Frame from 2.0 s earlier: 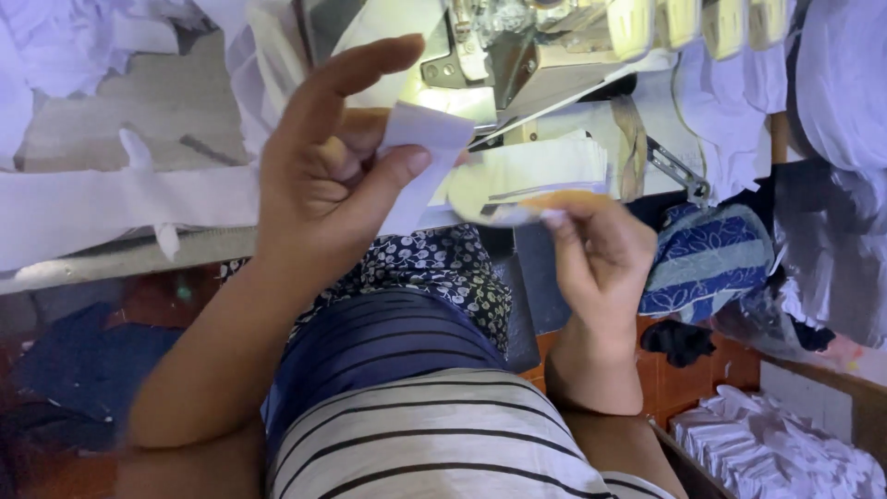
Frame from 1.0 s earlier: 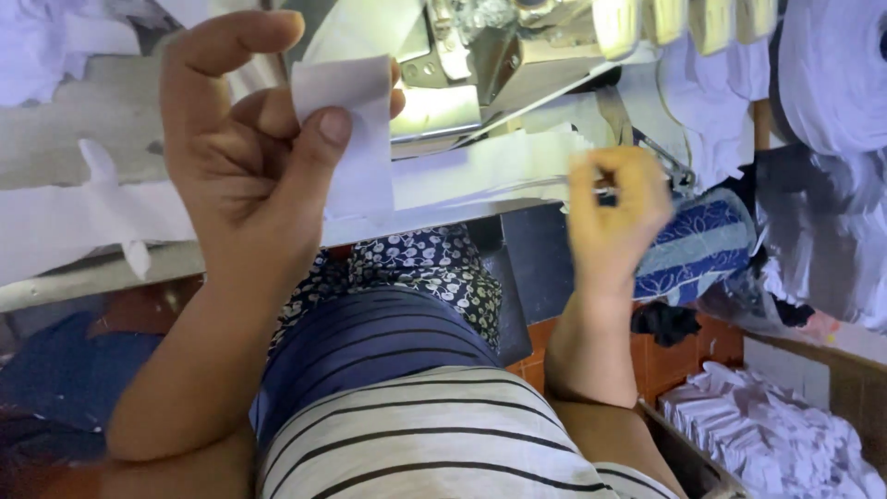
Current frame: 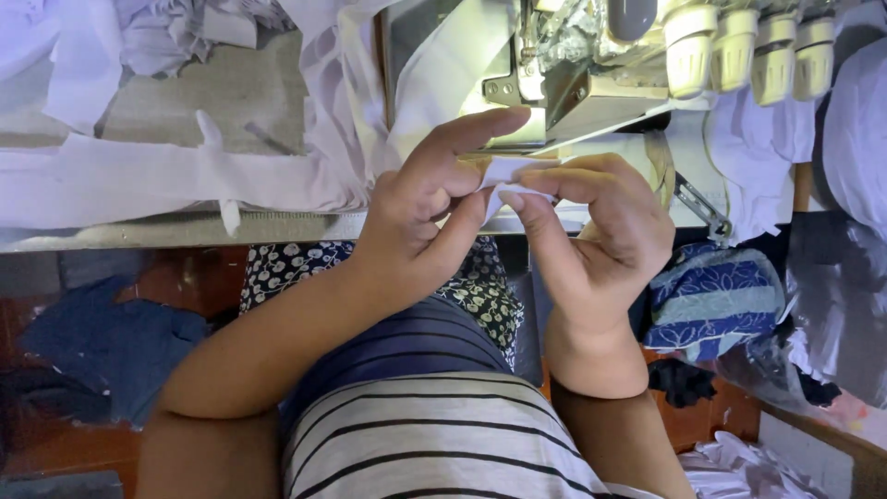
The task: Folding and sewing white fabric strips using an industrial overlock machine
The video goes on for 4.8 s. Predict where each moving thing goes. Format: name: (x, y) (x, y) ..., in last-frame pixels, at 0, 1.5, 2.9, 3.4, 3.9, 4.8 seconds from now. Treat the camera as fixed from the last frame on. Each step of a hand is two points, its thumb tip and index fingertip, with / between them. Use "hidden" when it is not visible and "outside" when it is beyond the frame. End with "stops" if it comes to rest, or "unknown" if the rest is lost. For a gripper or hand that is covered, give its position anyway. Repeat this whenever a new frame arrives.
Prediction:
white fabric strip: (504, 183) (499, 80) (436, 63) stops
white fabric strip: hidden hidden (606, 200) (578, 211) (542, 162) (478, 163)
left hand: (487, 183)/(527, 167) (502, 56)/(453, 57) (582, 207)/(632, 164) (598, 257)/(641, 157) (536, 156)/(532, 145) (492, 132)/(496, 131)
right hand: (516, 188)/(526, 185) (557, 88)/(564, 82) (653, 199)/(613, 175) (588, 229)/(613, 211) (637, 186)/(641, 186) (624, 199)/(640, 185)

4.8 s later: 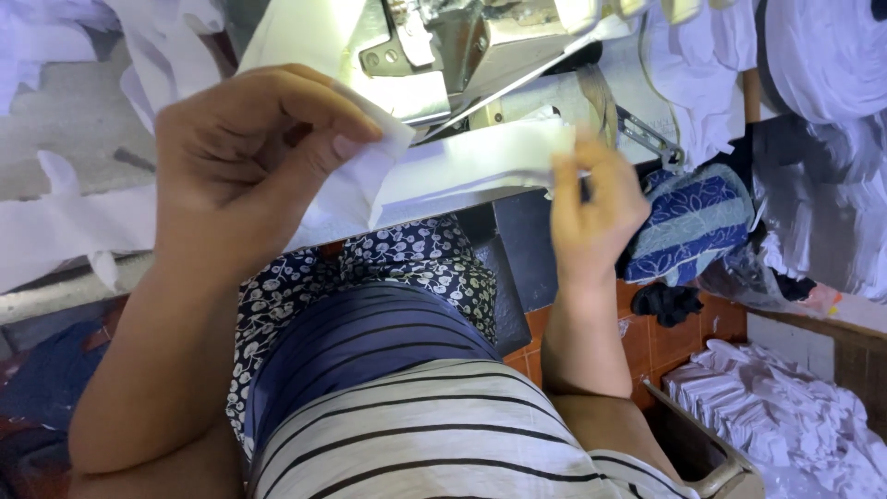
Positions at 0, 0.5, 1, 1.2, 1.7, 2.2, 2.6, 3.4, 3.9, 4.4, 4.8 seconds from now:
white fabric strip: (367, 166) (384, 182) (390, 167) (397, 171) (394, 88) (359, 22) (303, 30) stops
white fabric strip: hidden hidden hidden hidden hidden hidden (538, 142) (543, 160) (367, 139) (383, 134) (382, 197)
left hand: (364, 132)/(366, 131) (415, 158)/(408, 92) (412, 170)/(403, 68) (421, 181)/(394, 77) (340, 92)/(376, 89) outside/(307, 20) (287, 41)/outside (527, 170)/(535, 132) (340, 143)/(370, 158) (371, 133)/(370, 120) (421, 172)/(385, 46)
right hand: (556, 162)/(567, 145) (424, 209)/(415, 205) (431, 145)/(446, 127) (430, 133)/(445, 122) (453, 71)/(451, 66) (456, 54)/(464, 48) (576, 137)/(583, 129) (618, 132)/(646, 121) (561, 142)/(571, 148) (525, 195)/(505, 204) (445, 218)/(441, 213)

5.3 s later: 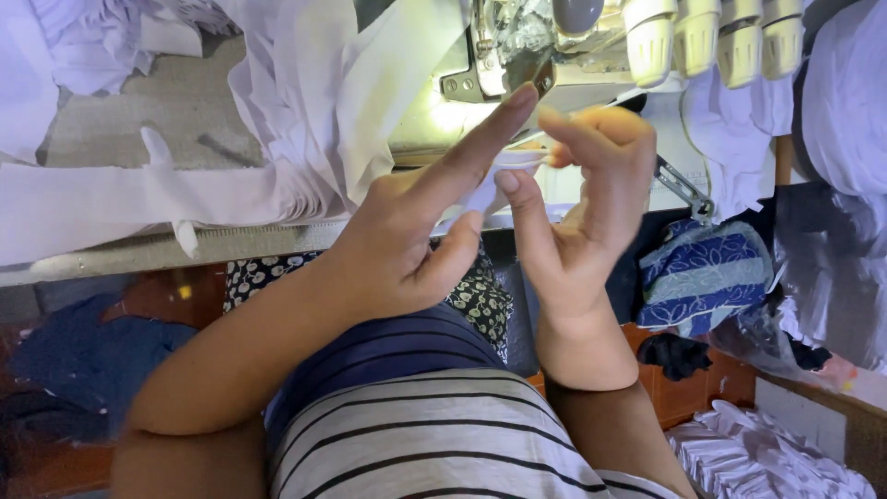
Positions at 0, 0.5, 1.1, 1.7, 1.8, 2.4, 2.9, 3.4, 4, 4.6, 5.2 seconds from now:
white fabric strip: (506, 166) (472, 133) (458, 69) (402, 57) stops
white fabric strip: hidden hidden hidden (581, 164) (582, 167) (617, 129) (461, 125) (493, 135) (507, 146) (491, 146) (458, 217)
left hand: (477, 206)/(508, 105) (417, 139)/(453, 130) (455, 45)/(407, 50) (369, 64)/(452, 19) (446, 98)/(490, 95) (521, 163)/(537, 149) (443, 132)/(452, 135) (464, 147)/(487, 157) (473, 160)/(504, 165) (465, 153)/(487, 157) (469, 176)/(504, 159)
right hand: (512, 168)/(532, 166) (508, 126)/(509, 123) (521, 78)/(533, 70) (575, 179)/(588, 173) (563, 182)/(579, 178) (625, 166)/(629, 169) (582, 177)/(598, 183) (598, 171)/(621, 162) (594, 163)/(597, 169) (591, 192)/(593, 195) (493, 265)/(470, 259)

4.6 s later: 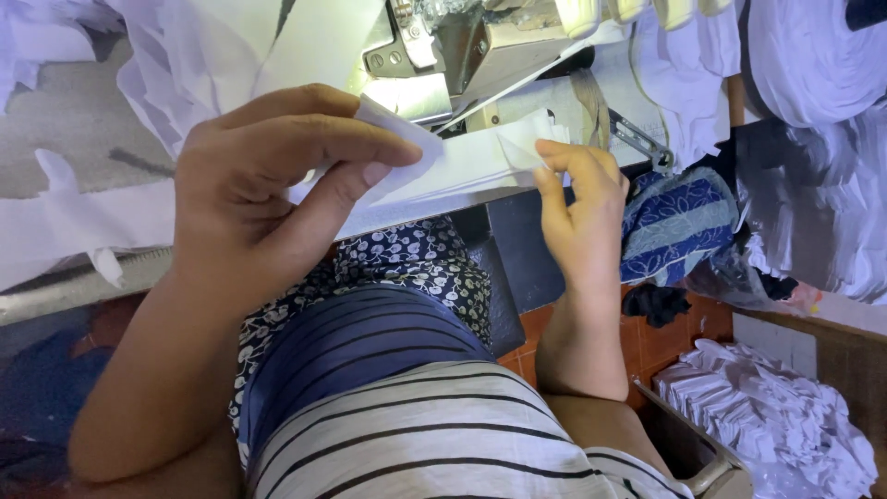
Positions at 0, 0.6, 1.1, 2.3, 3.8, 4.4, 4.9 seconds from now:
white fabric strip: (402, 146) (339, 231) (354, 217) (354, 21) (307, 22) stops
white fabric strip: hidden hidden hidden hidden (428, 161) (408, 138) (437, 166)
left hand: (389, 151)/(412, 153) (400, 174)/(433, 152) (401, 191)/(422, 188) (360, 9)/(307, 18) (436, 169)/(462, 161) (421, 133)/(404, 70) (420, 176)/(379, 62)
right hand: (545, 166)/(547, 169) (433, 270)/(411, 264) (422, 172)/(449, 173) (466, 49)/(473, 47) (560, 134)/(562, 149) (440, 339)/(414, 322) (447, 170)/(514, 144)

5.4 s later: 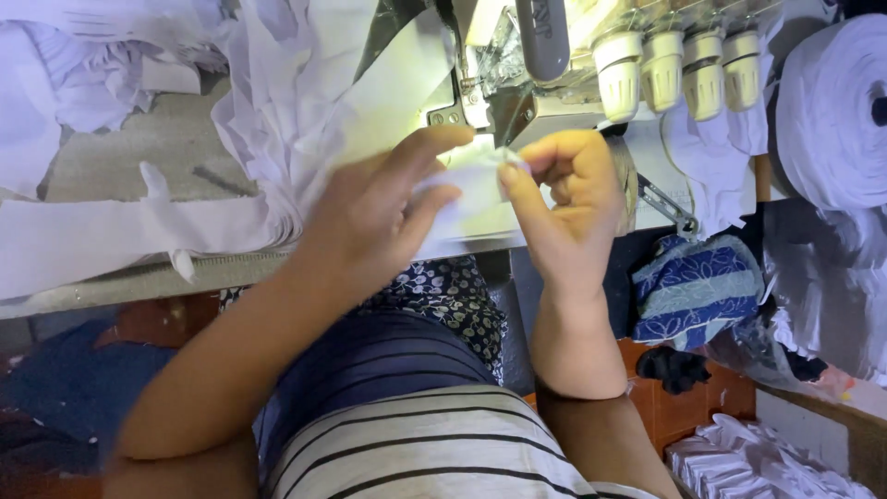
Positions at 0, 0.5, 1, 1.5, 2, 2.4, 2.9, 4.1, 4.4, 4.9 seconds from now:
white fabric strip: (474, 187) (454, 142) (421, 85) (398, 86) stops
white fabric strip: hidden hidden hidden (568, 198) (608, 216) (525, 207) (423, 166) (419, 175) (417, 194) (439, 249)
left hand: (456, 194)/(463, 141) (395, 143)/(443, 135) (403, 71)/(390, 72) (407, 124)/(464, 111) (580, 227)/(615, 186) (516, 209)/(519, 168) (395, 163)/(349, 106) (391, 163)/(352, 108) (414, 158)/(366, 89) (444, 210)/(453, 185)
right hand: (510, 167)/(525, 161) (503, 131)/(498, 126) (582, 143)/(589, 143) (576, 205)/(591, 201) (588, 219)/(608, 214) (575, 212)/(593, 202) (583, 205)/(603, 217) (559, 244)/(574, 249) (483, 344)/(458, 353) (472, 213)/(484, 202)

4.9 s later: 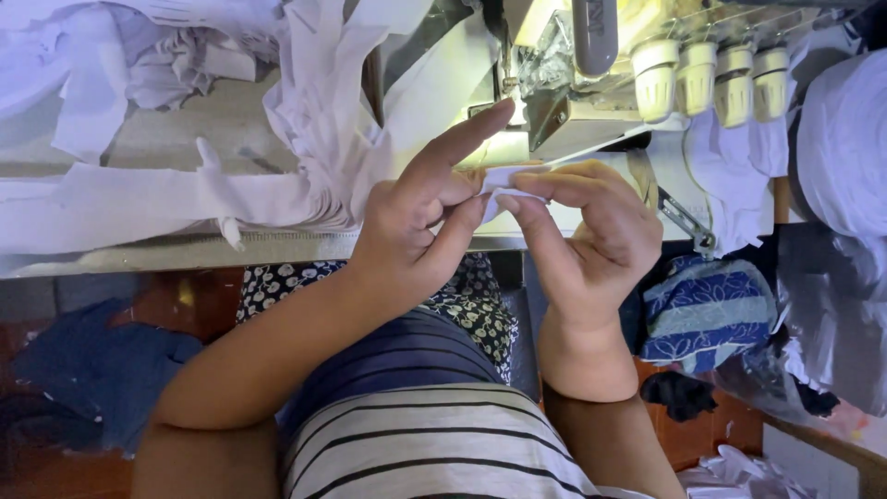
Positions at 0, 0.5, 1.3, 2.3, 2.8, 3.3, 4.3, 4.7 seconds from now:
white fabric strip: (504, 190) (510, 161) (490, 64) (431, 69) stops
white fabric strip: hidden hidden hidden (608, 217) (450, 168) (467, 168) (494, 190) (496, 151)
left hand: (479, 193)/(491, 168) (483, 179)/(492, 123) (460, 68)/(427, 63) (600, 228)/(630, 174) (478, 168)/(498, 157) (476, 169)/(486, 141) (493, 205)/(503, 107) (461, 148)/(484, 142)
right hand: (509, 193)/(521, 184) (531, 151)/(556, 142) (541, 116)/(550, 115) (643, 213)/(698, 202) (603, 205)/(608, 205) (585, 237)/(569, 237) (522, 172)/(522, 160) (529, 144)/(538, 142)

